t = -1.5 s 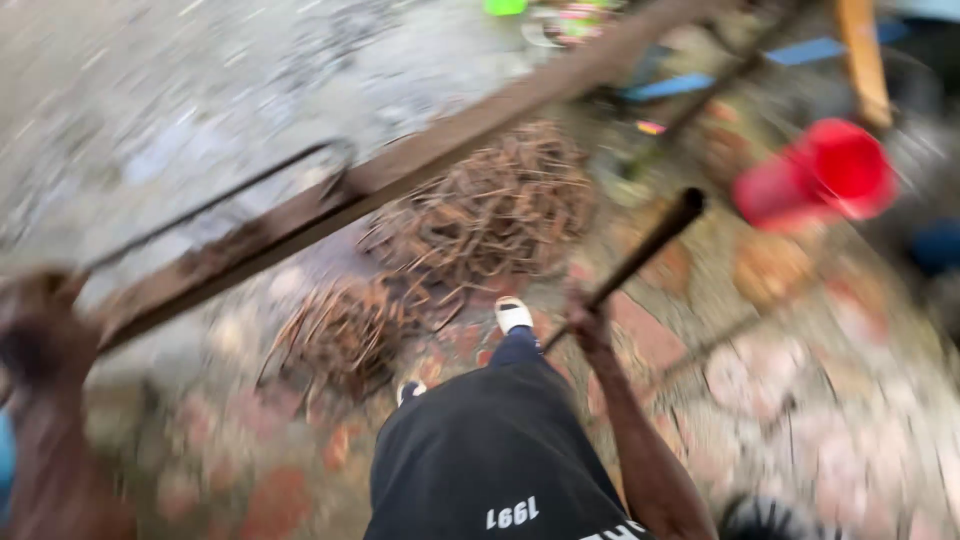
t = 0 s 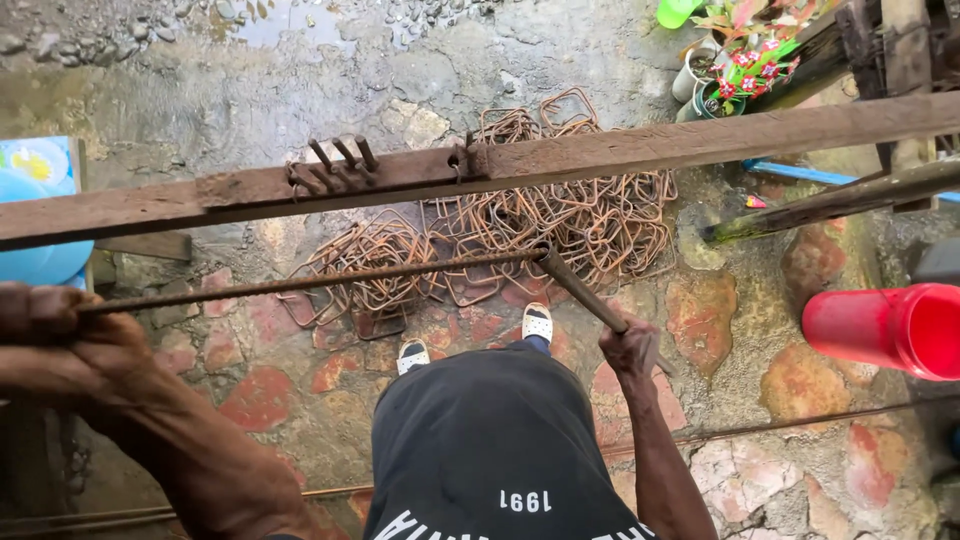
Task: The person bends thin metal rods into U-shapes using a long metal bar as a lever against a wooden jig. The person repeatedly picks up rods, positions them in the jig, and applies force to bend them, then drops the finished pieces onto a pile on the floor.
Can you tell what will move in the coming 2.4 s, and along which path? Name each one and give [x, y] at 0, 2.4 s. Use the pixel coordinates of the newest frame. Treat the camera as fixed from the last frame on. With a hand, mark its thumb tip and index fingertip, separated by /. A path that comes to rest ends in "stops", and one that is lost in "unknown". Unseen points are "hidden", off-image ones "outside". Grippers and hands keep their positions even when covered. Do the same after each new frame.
long metal pipe lever: [597, 307] [705, 112]
thin rebar rod with hooked end: [315, 280] [422, 152]
left hand: outside/[12, 339] [356, 178]/[365, 179]
right hand: [611, 311]/[616, 341] [770, 103]/[752, 87]

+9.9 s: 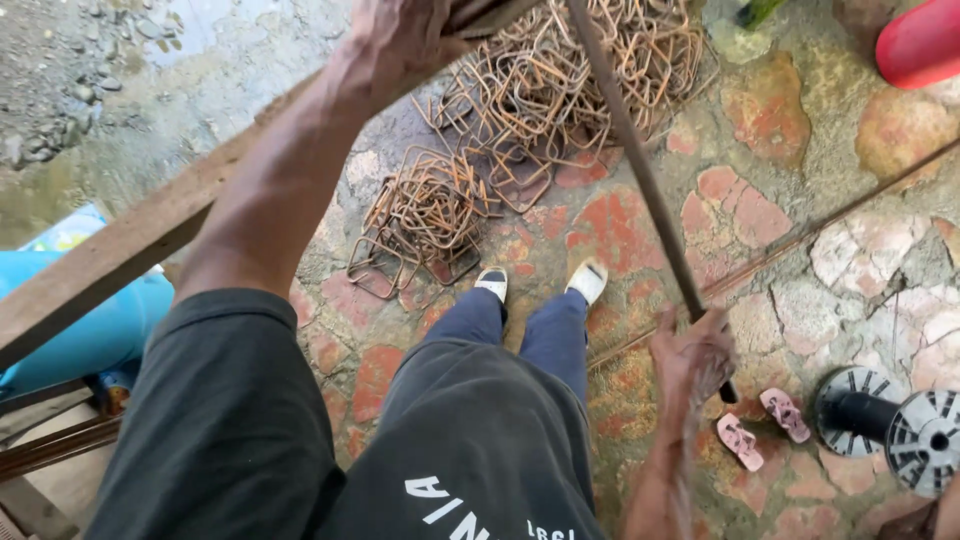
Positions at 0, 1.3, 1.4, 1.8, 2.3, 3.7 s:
long metal pipe lever: [648, 187] hidden hidden [685, 293] [671, 287] [674, 220]
thin rebar rod with hooked end: [483, 12] hidden hidden outside outside outside
left hand: [468, 22]/outside [508, 442]/[487, 449] [510, 411]/[491, 421] [534, 358]/[522, 369] [510, 392]/[505, 403] [448, 139]/[451, 132]

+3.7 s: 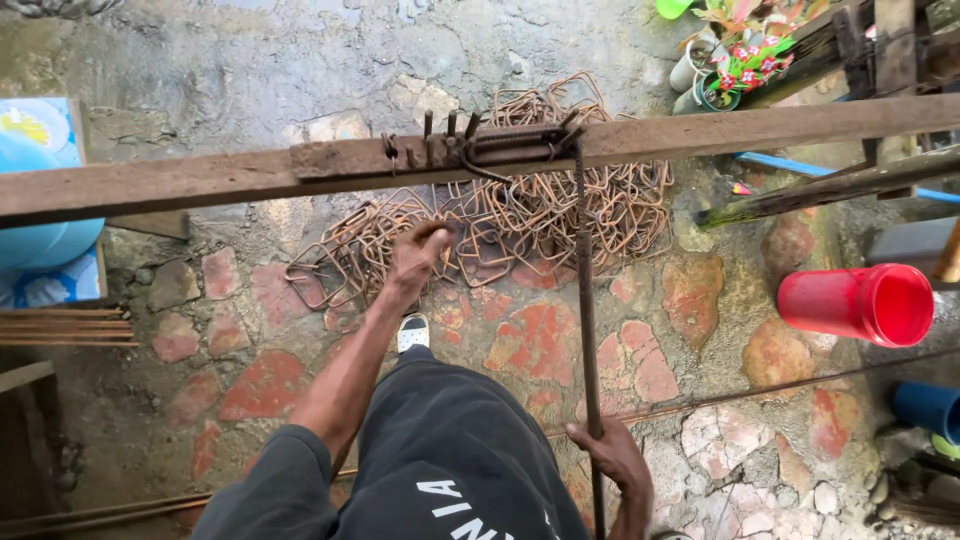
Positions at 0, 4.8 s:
long metal pipe lever: [591, 375] [729, 127]
left hand: [449, 237]/[453, 231] [494, 201]/[506, 202]
right hand: [569, 424]/[573, 440] [844, 137]/[841, 128]

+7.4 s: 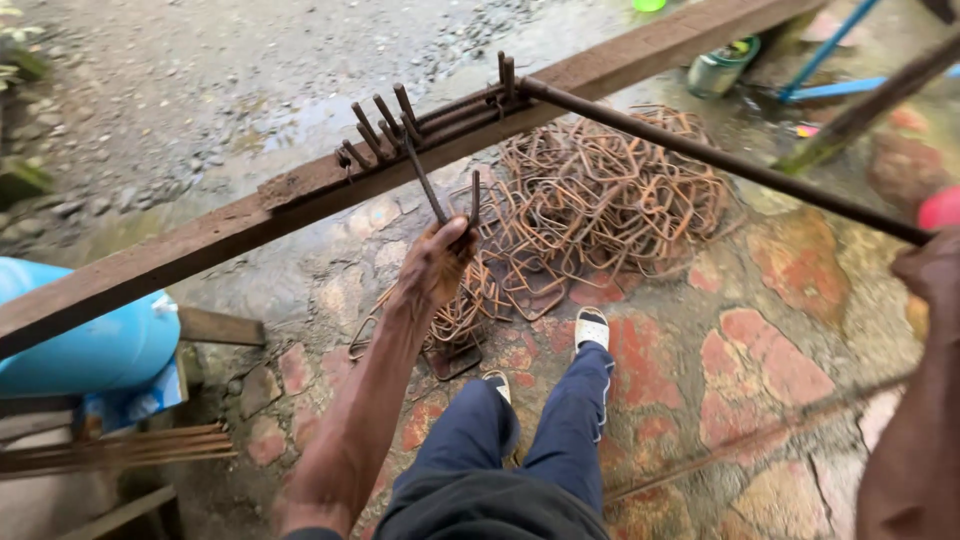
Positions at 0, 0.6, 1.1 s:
long metal pipe lever: [727, 162] [595, 302] [590, 272]
right hand: [905, 251]/[921, 259] [623, 491]/[668, 521] [624, 460]/[640, 482]

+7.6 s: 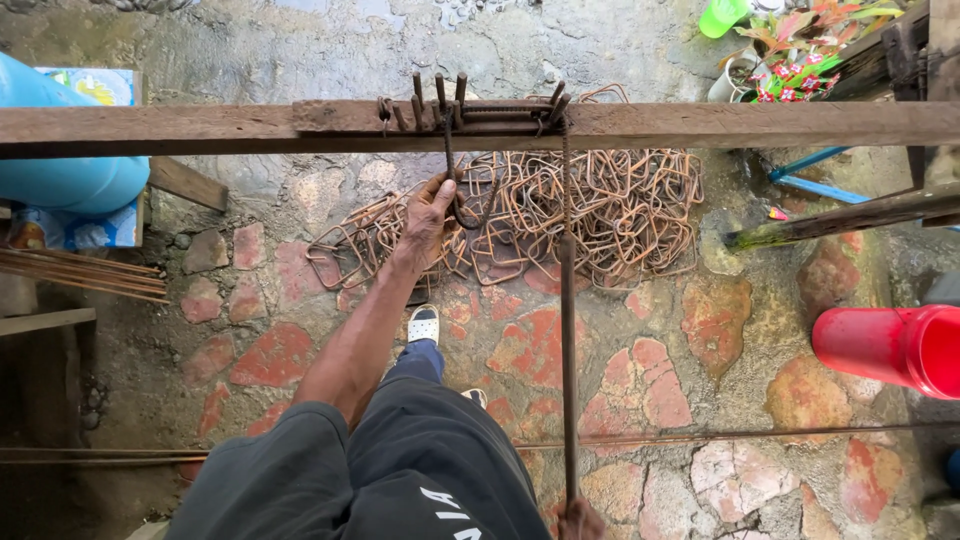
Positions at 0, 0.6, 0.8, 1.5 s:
long metal pipe lever: [569, 375] [569, 320] [570, 310] [587, 302]
left hand: [454, 184]/[460, 174] [435, 155]/[447, 163] [445, 150]/[446, 157] [449, 147]/[459, 153]
right hand: [584, 493]/[558, 503] [589, 431]/[554, 451] [588, 417]/[553, 437] [575, 423]/[572, 449]

